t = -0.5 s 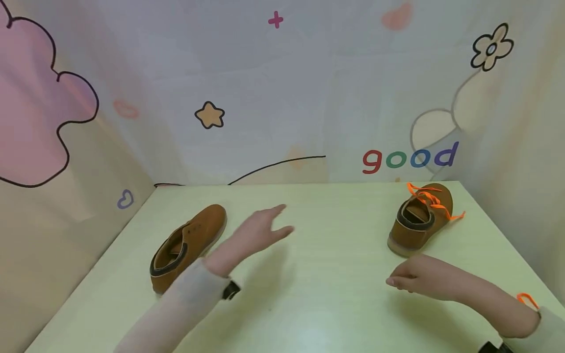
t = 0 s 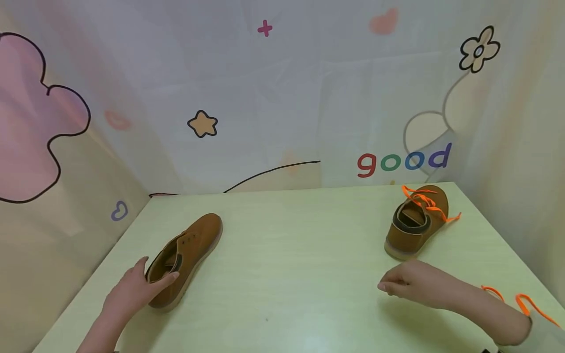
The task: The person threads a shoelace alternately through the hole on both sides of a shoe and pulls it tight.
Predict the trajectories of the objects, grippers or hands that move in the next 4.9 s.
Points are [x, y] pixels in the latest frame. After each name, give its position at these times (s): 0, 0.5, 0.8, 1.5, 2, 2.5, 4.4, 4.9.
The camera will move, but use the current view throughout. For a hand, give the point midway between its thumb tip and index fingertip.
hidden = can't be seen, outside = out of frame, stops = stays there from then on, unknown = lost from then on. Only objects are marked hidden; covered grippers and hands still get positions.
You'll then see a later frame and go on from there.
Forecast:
brown leather shoe: [185, 257] [189, 258] [200, 256] [254, 253] [292, 248] [301, 248] [306, 245] [305, 245]
orange shoelace: [523, 300] [523, 300] [523, 300] [523, 300] [523, 300] [523, 300] hidden [374, 284]
left hand: [176, 257] [178, 259] [189, 260] [235, 254] [267, 245] [276, 236] [291, 244] [295, 241]
right hand: [376, 282] [377, 284] [376, 285] [381, 288] [380, 290] [391, 277] unknown

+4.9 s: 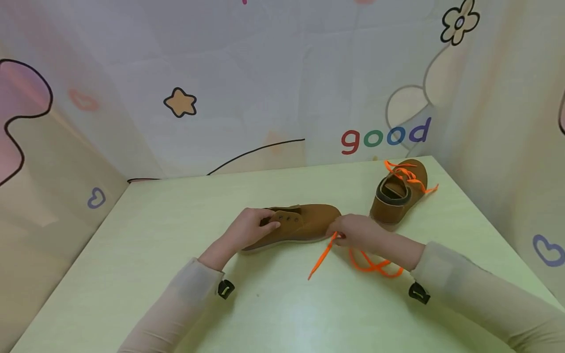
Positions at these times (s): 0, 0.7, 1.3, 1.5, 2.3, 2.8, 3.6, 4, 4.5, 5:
orange shoelace: [358, 257] [346, 232] [351, 254] [351, 253] [341, 248] [302, 211] [302, 217] [302, 216] [299, 219] [299, 221]
left hand: [282, 221] [290, 217] [293, 216] [294, 217] [293, 222] [293, 221] [290, 205] [288, 198] stops
right hand: [330, 238] [313, 260] [306, 225] [304, 225] [304, 196] [358, 110] [326, 190] [314, 205] [302, 208] [297, 201]

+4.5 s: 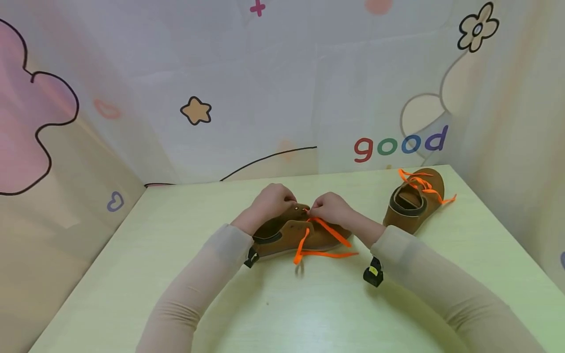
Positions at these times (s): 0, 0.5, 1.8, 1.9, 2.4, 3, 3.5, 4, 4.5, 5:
orange shoelace: [310, 227] [309, 229] [305, 222] [305, 218] [305, 213] [307, 217] [311, 227] [315, 235] [315, 240] [315, 235]
left hand: [298, 202] [299, 204] [297, 207] [296, 207] [296, 209] [295, 219] [296, 226] [296, 226] [296, 229] [301, 226]
right hand: [312, 215] [308, 208] [318, 144] [324, 122] [353, 100] [358, 125] [323, 188] [311, 226] [304, 230] [307, 225]

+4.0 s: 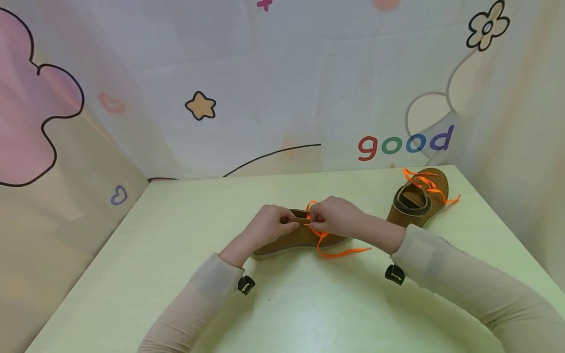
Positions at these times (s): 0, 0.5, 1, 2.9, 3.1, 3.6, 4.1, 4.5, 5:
orange shoelace: [318, 233] [318, 238] [318, 233] [320, 236] [321, 233] [316, 224] [315, 224] [312, 225] [311, 217]
left hand: [299, 224] [299, 227] [304, 224] [304, 209] [304, 207] [304, 206] [301, 205] stops
right hand: [315, 224] [307, 228] [310, 223] [363, 243] [355, 218] [316, 200] [305, 206] [303, 208] [300, 185]

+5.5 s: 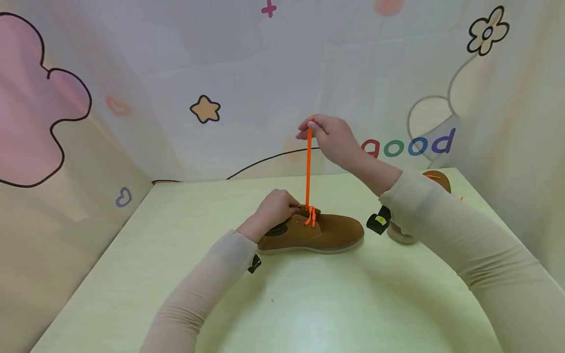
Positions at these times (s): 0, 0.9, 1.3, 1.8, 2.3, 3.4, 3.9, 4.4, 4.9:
orange shoelace: [310, 207] [315, 220] [313, 224] [295, 220] [289, 215] [304, 213] [311, 224] [305, 237] [304, 232]
left hand: [302, 207] [298, 222] [298, 222] [296, 222] [296, 221] [297, 222] [295, 219] [281, 212] [283, 215]
right hand: [305, 134] [311, 205] [303, 217] [296, 222] [296, 216] [306, 160] [314, 212] [324, 287] [314, 265]

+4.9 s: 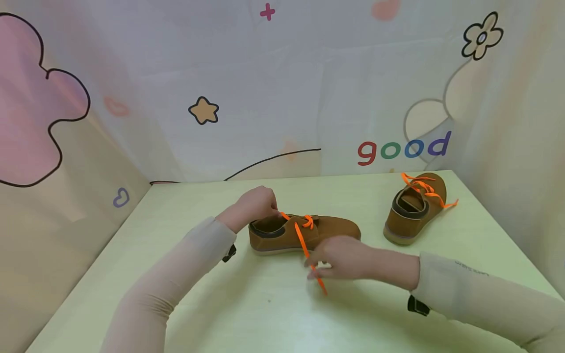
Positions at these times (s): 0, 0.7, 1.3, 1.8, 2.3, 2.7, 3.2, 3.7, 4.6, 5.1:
orange shoelace: [301, 232] [303, 230] [302, 223] [304, 223] [304, 223] [301, 232] [300, 232] [300, 233] [305, 225] [302, 217]
left hand: [281, 215] [278, 213] [282, 214] [290, 213] [286, 207] [285, 206] [294, 211] stops
right hand: [310, 265] [288, 211] [298, 175] [314, 174] [309, 207] [307, 213] [307, 217] [305, 218] [299, 207] [312, 136]

